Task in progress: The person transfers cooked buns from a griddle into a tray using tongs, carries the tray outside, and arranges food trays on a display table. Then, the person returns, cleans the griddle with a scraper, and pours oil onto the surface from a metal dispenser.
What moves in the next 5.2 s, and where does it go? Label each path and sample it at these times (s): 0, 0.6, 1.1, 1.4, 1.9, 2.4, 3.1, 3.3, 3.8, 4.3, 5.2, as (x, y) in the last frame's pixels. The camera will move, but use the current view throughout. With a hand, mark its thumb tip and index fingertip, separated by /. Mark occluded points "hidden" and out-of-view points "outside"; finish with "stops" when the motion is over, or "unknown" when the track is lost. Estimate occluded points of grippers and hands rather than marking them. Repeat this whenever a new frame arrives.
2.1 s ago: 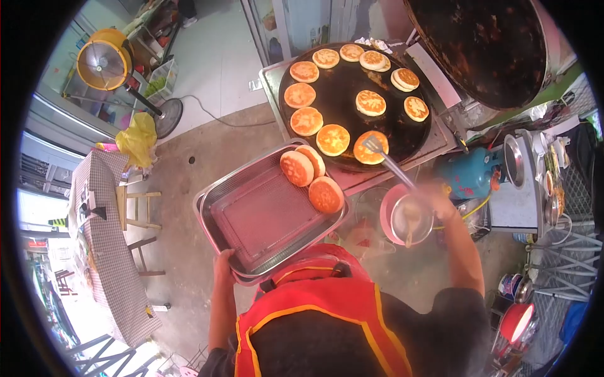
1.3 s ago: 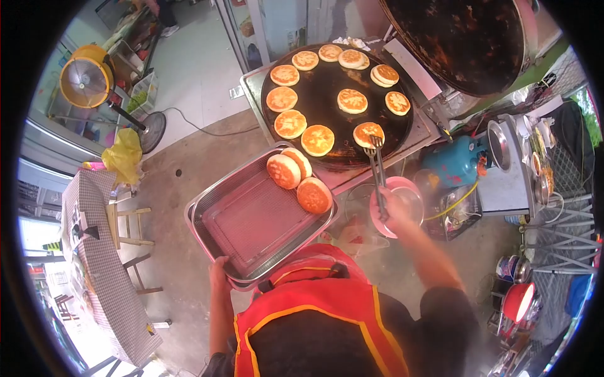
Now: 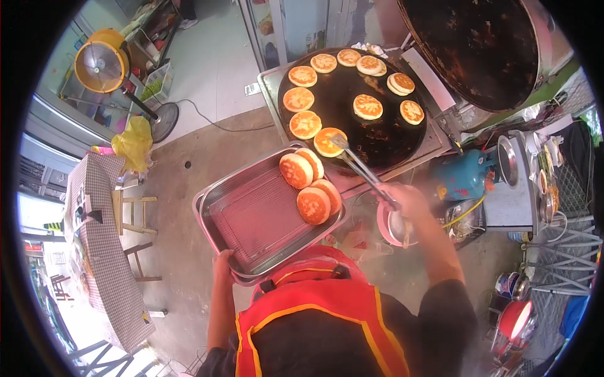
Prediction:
metal tongs: (363, 171) (368, 168) (364, 161) (340, 165) (341, 167) (330, 147) (358, 155) (340, 151) (331, 143) (310, 200) (371, 123)
golden bun: (330, 142) (346, 138) (341, 132) (306, 136) (287, 172) (287, 172) (287, 172) (287, 172) (287, 171) (292, 171) (292, 171)
golden bun: (305, 124) (305, 124) (305, 124) (305, 124) (305, 124) (306, 121) (316, 127) (305, 117) (306, 115) (271, 182) (277, 177)
golden bun: (368, 107) (368, 107) (368, 107) (368, 107) (368, 107) (368, 107) (368, 107) (368, 107) (368, 107) (368, 107) (349, 96)
right hand: (380, 186)/(379, 195) (397, 196)/(404, 179) (379, 179)/(378, 187) (369, 195)/(370, 202) (371, 196)/(374, 190) (342, 164)/(343, 171) (379, 176)/(379, 180) (354, 165)/(352, 172) (341, 159)/(341, 165) (339, 222)/(340, 210) (382, 152)/(391, 143)

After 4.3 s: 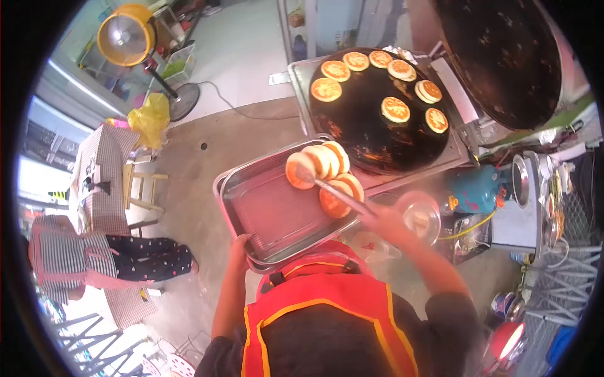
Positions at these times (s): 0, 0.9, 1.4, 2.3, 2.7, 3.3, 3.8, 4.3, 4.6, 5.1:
metal tongs: (337, 192) (401, 125) (398, 147) (367, 118) (380, 153) (385, 216) (345, 113) (366, 122) (386, 141) (367, 124)
golden bun: (395, 109) (382, 96) (361, 109) (354, 91) (348, 120) (326, 205) stops
golden bun: (326, 90) (326, 90) (326, 90) (326, 90) (326, 90) (326, 90) (323, 87) (344, 98) (347, 103) (346, 91)
right hand: (364, 217)/(364, 205) (408, 154)/(417, 147) (414, 178)/(417, 172) (371, 130)/(370, 137) (400, 189)/(396, 193) (414, 237)/(413, 229) (352, 125)/(350, 131) (385, 145)/(391, 127) (400, 165)/(400, 170) (376, 145)/(374, 148)

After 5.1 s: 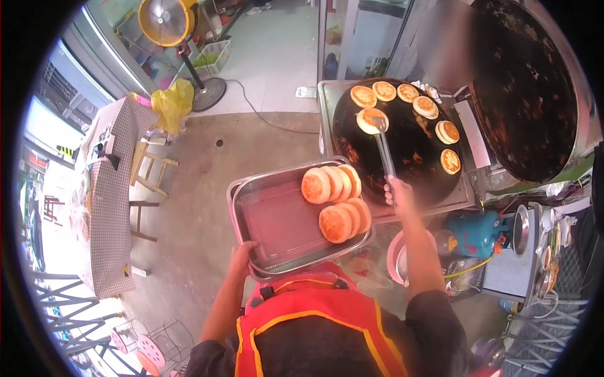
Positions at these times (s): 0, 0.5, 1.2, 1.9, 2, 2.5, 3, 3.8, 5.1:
metal tongs: (386, 156) (339, 213) (369, 121) (391, 154) (393, 166) (393, 150) (423, 177) (452, 191) (452, 192)
golden bun: (372, 121) (302, 190) (307, 188) stops
golden bun: (363, 96) (363, 96) (363, 93) (370, 123) (371, 123) (382, 121) (415, 148) stops
right hand: (391, 177)/(388, 180) (363, 242)/(364, 233) (370, 130)/(369, 137) (412, 179)/(417, 166) (409, 193)/(415, 186) (394, 170)/(394, 174) (432, 204)/(440, 190) (449, 200)/(446, 203) (450, 207)/(447, 209)

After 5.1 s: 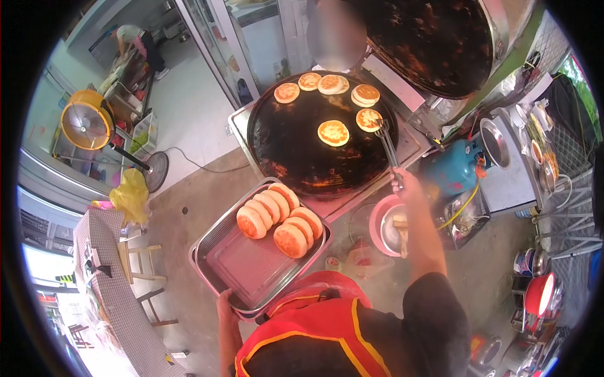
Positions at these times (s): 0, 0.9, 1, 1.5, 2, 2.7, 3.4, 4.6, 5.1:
metal tongs: (390, 153) (337, 206) (328, 223) (316, 262) (331, 197) (360, 120) (352, 125) (345, 114) (340, 96)
golden bun: (369, 120) (291, 185) (279, 204) (272, 252) (280, 244) (280, 248) (280, 245) (280, 242) (280, 239)
golden bun: (366, 93) (366, 93) (366, 93) (366, 93) (366, 93) (366, 93) (341, 94) (244, 230) (243, 228)
left hand: (230, 293)/(234, 289) (227, 290)/(231, 288) (226, 291)/(231, 288) (225, 288)/(231, 286) (227, 285)/(231, 281) (224, 289)/(228, 284) (223, 286)/(228, 286) stops
right hand: (395, 168)/(393, 171) (376, 237)/(373, 223) (376, 244)/(367, 225) (371, 260)/(355, 248) (362, 246)/(366, 231) (366, 128)/(362, 138) (365, 151)/(364, 157) (350, 123)/(352, 133) (343, 105)/(344, 113)

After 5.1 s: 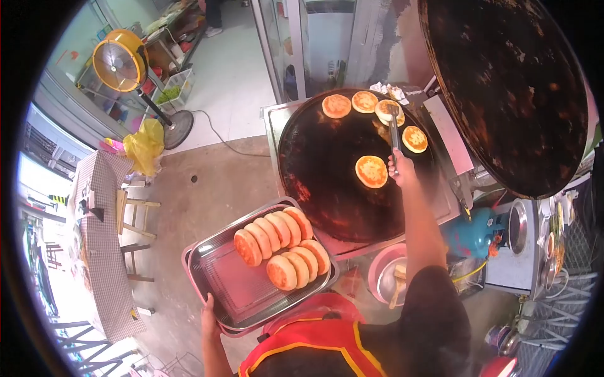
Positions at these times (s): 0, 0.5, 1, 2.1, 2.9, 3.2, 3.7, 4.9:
metal tongs: (394, 138) (334, 207) (256, 277) (360, 142) (376, 163) (424, 183) (419, 171) (397, 169)
metal tray with mesh insert: (260, 266) (253, 268) (244, 275) (254, 264) (256, 263) stops
golden bun: (280, 229) (279, 228) (269, 235) (279, 227) stops
golden bun: (414, 139) (414, 139) (414, 139) (414, 139) (414, 139) (414, 139) (400, 134) (381, 153)
golden bun: (388, 111) (310, 159) (235, 246) stops
golden bun: (336, 106) (336, 106) (336, 106) (332, 120) (343, 160) stops
right hand: (395, 148)/(392, 157) (358, 246)/(358, 250) (283, 305)/(295, 298) (375, 169)/(385, 159) (393, 187)/(400, 175) (430, 199)/(427, 202) (429, 201)/(441, 194) (414, 196)/(424, 178)

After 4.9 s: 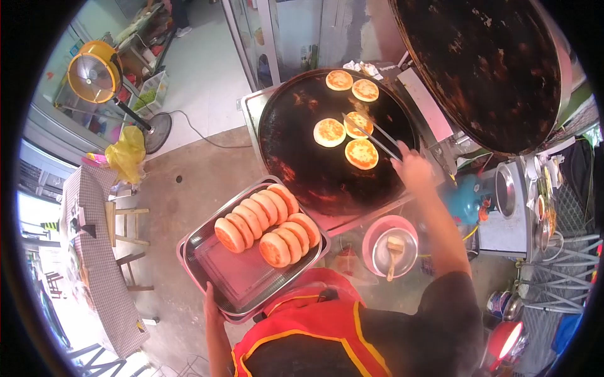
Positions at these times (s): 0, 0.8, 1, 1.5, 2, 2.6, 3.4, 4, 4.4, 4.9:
metal tongs: (376, 138) (387, 144) (377, 126) (399, 121) (409, 128) (359, 111) (348, 98) (383, 118) (379, 130) (386, 131)
golden bun: (359, 124) (343, 142) stops
golden bun: (365, 90) (365, 90) (365, 90) (380, 93) (366, 141) stops
golden bun: (339, 80) (339, 80) (339, 80) (339, 80) (339, 80) (339, 80) (332, 76) (351, 109) (346, 106) (359, 104)
right hand: (396, 162)/(403, 143) (401, 170)/(405, 165) (388, 137)/(386, 147) (408, 148)/(419, 141) (423, 155)/(432, 146) (369, 120)/(369, 126) (352, 109)/(353, 112) (398, 139)/(406, 129) (398, 141)/(397, 146) (403, 163)/(403, 156)

